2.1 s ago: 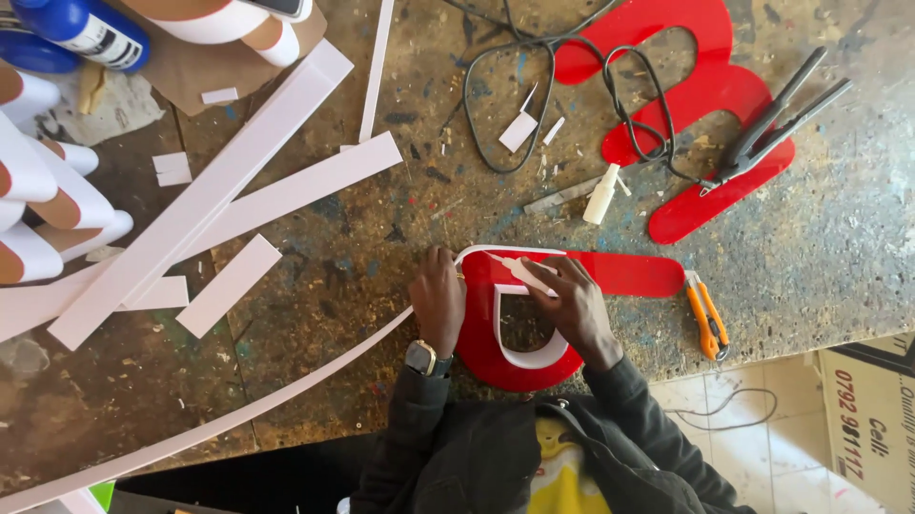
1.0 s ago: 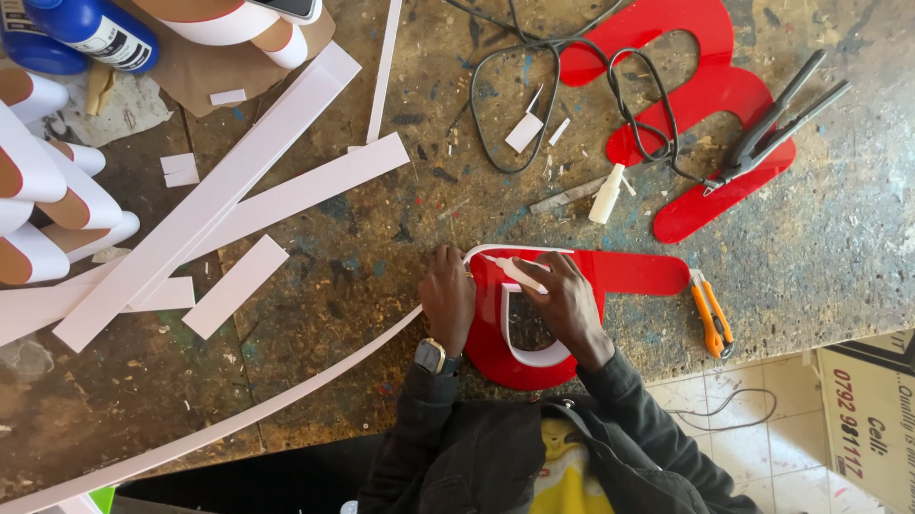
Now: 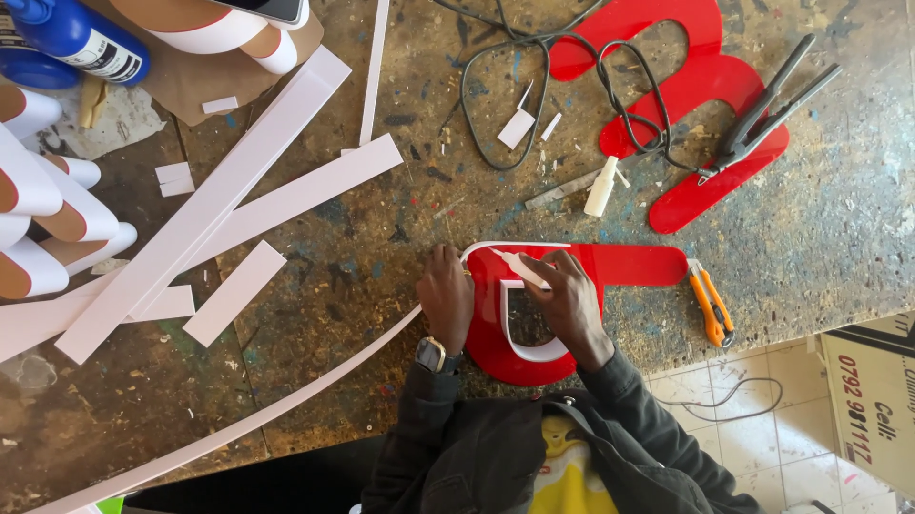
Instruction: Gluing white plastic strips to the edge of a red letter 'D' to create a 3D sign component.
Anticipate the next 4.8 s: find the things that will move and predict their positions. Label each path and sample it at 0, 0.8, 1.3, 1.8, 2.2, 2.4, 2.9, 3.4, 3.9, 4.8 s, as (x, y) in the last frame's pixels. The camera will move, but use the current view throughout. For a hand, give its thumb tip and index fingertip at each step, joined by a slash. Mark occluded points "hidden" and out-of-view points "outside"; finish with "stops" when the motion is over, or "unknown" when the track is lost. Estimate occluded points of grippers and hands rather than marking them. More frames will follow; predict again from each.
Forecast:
red acrylic letter with white inner rim: (555, 303) (553, 302) (559, 299) (556, 298) (555, 296) (556, 298) (549, 321) (522, 334) (547, 297) (532, 273)
long flexible white plastic strip: (300, 394) (296, 399) (333, 379) (307, 393) (285, 406) (283, 406) (306, 386) (334, 321) (373, 275) (373, 277)
small glue bottle with pointed nozzle: (523, 268) (545, 268) (561, 145) stops
small white spray bottle: (600, 190) (600, 190) (578, 221) (554, 252) (534, 266) (547, 208) (550, 165) stops
left hand: (457, 268)/(458, 264) (459, 267)/(458, 264) (463, 265)/(459, 265) (461, 265)/(458, 263) (463, 266)/(461, 265) (464, 264)/(458, 265) (470, 259)/(467, 256) (477, 252)/(485, 245) (478, 245)/(487, 234) (483, 246)/(487, 233)
right hand: (525, 281)/(522, 259) (545, 286)/(546, 259) (579, 178)/(602, 145) (559, 250)/(548, 264) (520, 257)/(525, 270) (548, 223)/(553, 208) (560, 313)/(552, 314) (529, 347)/(526, 336) (516, 239)/(520, 240) (513, 237)/(517, 236)

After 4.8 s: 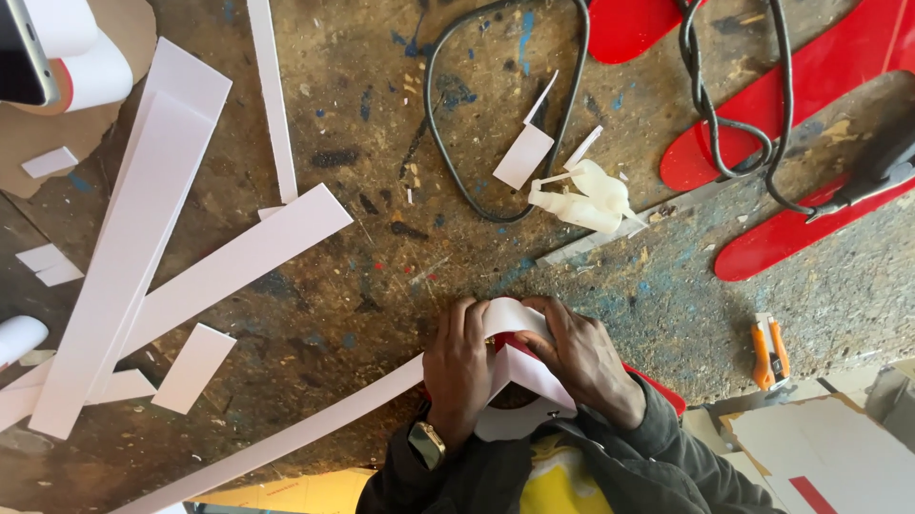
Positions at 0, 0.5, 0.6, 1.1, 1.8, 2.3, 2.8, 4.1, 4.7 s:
red acrylic letter with white inner rim: (543, 378) (537, 375) (536, 374) (533, 373) (529, 371) (529, 373) (523, 374) (527, 387) (559, 398)
long flexible white plastic strip: (336, 415) (328, 421) (327, 421) (323, 428) (318, 428) (317, 430) (312, 445) (303, 453) (295, 491)
left hand: (479, 320)/(485, 303) (490, 334)/(484, 308) (486, 329)/(482, 310) (484, 334)/(478, 319) (478, 315)/(474, 320) (478, 337)/(474, 314) (464, 325)/(464, 338) (461, 341)/(462, 338) (474, 350)/(468, 335)
right hand: (519, 337)/(526, 303) (512, 336)/(534, 304) (513, 338)/(535, 307) (502, 337)/(530, 308) (499, 339)/(530, 304) (500, 338)/(539, 305) (500, 334)/(538, 304) (498, 334)/(532, 305) (574, 222)/(601, 196)

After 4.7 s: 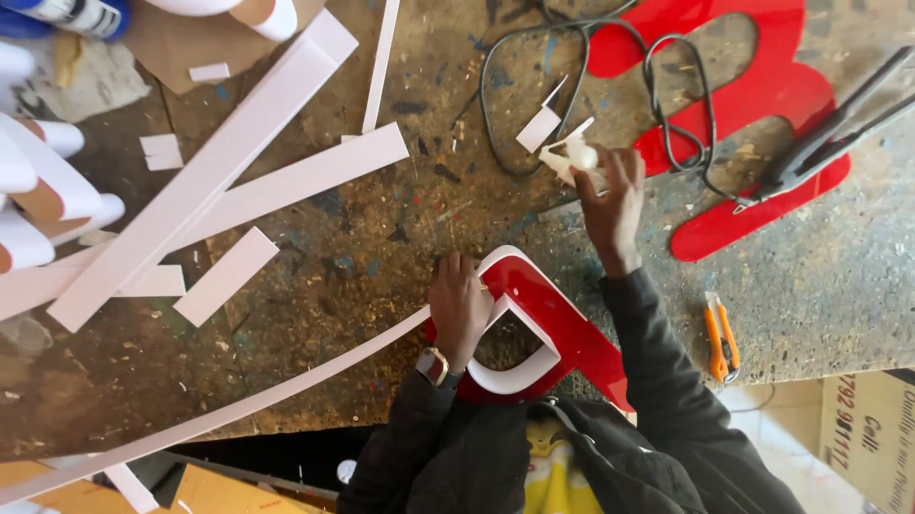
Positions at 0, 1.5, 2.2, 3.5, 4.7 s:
red acrylic letter with white inner rim: (543, 340) (542, 365) (539, 365) (532, 360) (535, 334)
long flexible white plastic strip: (293, 387) (318, 399) (315, 399) (321, 364) (380, 283)
small glue bottle with pointed nozzle: (582, 156) (531, 291) (528, 293) (617, 256) (617, 256)
left hand: (475, 293)/(473, 274) (481, 291)/(480, 283) (476, 291)/(474, 276) (483, 273)/(478, 258) (497, 253)/(512, 254)
right hand: (569, 168)/(589, 147) (529, 312)/(534, 292) (526, 313)/(531, 292) (540, 364)/(544, 358) (542, 369)/(542, 348)

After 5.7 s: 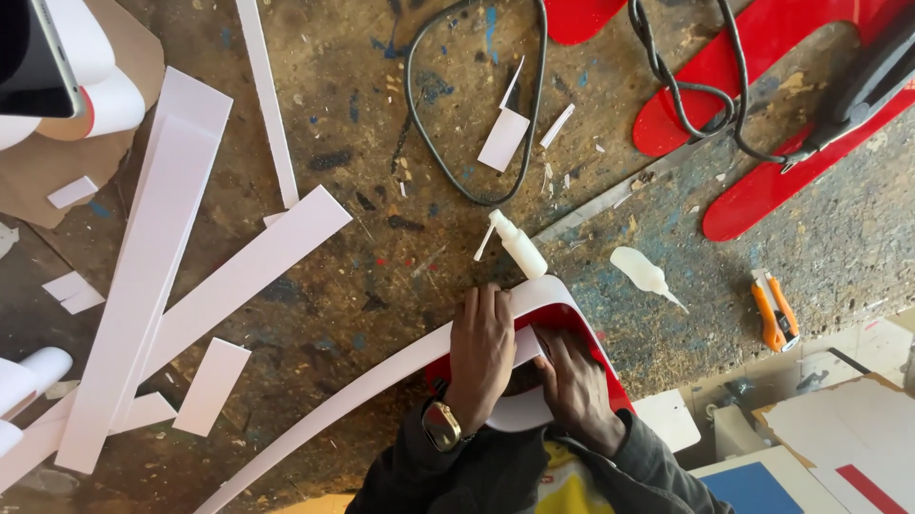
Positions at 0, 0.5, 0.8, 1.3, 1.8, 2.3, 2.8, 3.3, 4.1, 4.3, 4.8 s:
red acrylic letter with white inner rim: (550, 364) (551, 374) (551, 389) (545, 390) (548, 398) (552, 402) (553, 416) (558, 406) stops
long flexible white plastic strip: (372, 383) (369, 390) (360, 411) (343, 426) (338, 435) (332, 442) (321, 459) (323, 460) (325, 453) (312, 468) (309, 476)
small glue bottle with pointed nozzle: (640, 271) (640, 271) (640, 271) (640, 271) (640, 271) (640, 271) (640, 271) (640, 271) (562, 385) (547, 363) (546, 357)
left hand: (505, 300)/(503, 315) (503, 305)/(499, 315) (503, 310)/(497, 323) (477, 337)/(471, 336) (476, 348)/(471, 335) (478, 349)/(471, 333) (474, 347)/(469, 333) (473, 349)/(471, 341) (468, 345)/(470, 338) (469, 349)/(470, 341) (468, 353)/(469, 347)
right hand: (539, 360)/(537, 329) (539, 330)/(539, 314) (537, 312)/(515, 314) (542, 308)/(515, 313) (544, 310)/(520, 312) (537, 315)/(518, 319) (529, 328)/(517, 329) (635, 320)/(724, 312) (573, 425)/(572, 414) (561, 395)/(550, 396) (556, 383)/(545, 387)

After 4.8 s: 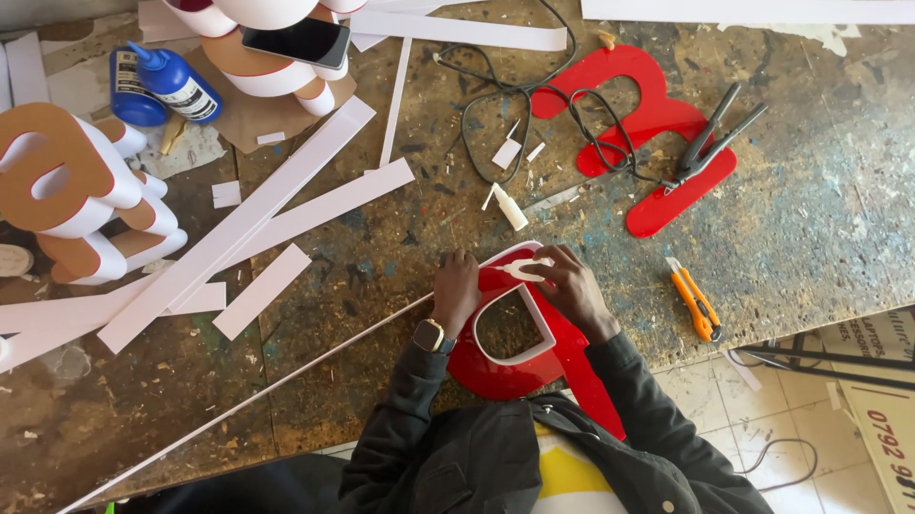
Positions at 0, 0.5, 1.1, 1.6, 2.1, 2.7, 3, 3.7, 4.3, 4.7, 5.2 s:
long flexible white plastic strip: (315, 363) (318, 358) (315, 362) (316, 362) (315, 362) (319, 359) (347, 344) (332, 354) (320, 356) (326, 354) (329, 354)
small glue bottle with pointed nozzle: (523, 268) (534, 266) (522, 268) (507, 273) (518, 268) (581, 227) (589, 208) stops
small white spray bottle: (510, 208) (510, 208) (510, 208) (510, 208) (510, 208) (510, 208) (510, 208) (503, 190) (545, 257) (533, 264) (554, 219)
left hand: (467, 279)/(469, 274) (468, 279)/(469, 272) (470, 286)/(469, 263) stops
right hand: (529, 278)/(521, 271) (544, 276)/(533, 270) (529, 279)/(520, 275) (517, 286)/(506, 281) (532, 284)/(515, 276) (581, 243)/(595, 228) (580, 212)/(608, 200) (495, 210)/(506, 188) (548, 248)/(550, 274) (536, 259)/(534, 273) (559, 230)/(599, 208)

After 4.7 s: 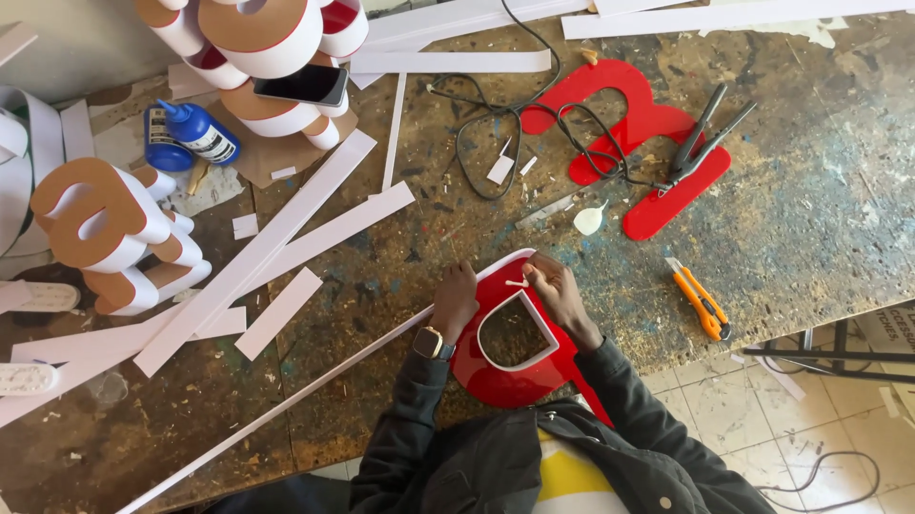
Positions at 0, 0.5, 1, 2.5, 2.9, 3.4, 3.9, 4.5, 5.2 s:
red acrylic letter with white inner rim: (535, 340) (535, 341) (534, 343) (482, 351) (477, 337) (492, 309) (486, 307) stops
long flexible white plastic strip: (333, 371) (336, 370) (352, 352) (338, 273) (369, 243) (413, 225) stops
small white spray bottle: (529, 274) (548, 229) stops
left hand: (465, 295)/(465, 273) (466, 297)/(464, 271) (468, 288)/(466, 268) (490, 273)/(521, 259) (486, 280)/(511, 274) (504, 263)/(510, 266) (492, 269)/(498, 268) (494, 269)/(497, 266) (485, 274)/(494, 270)
right hand: (523, 267)/(524, 281) (543, 237)/(581, 214) (603, 391)/(612, 386) (492, 436)/(484, 429) (532, 291)/(531, 288) (530, 283)/(525, 284) (521, 286)/(521, 278) (519, 289)/(518, 283) (522, 285)/(521, 289)

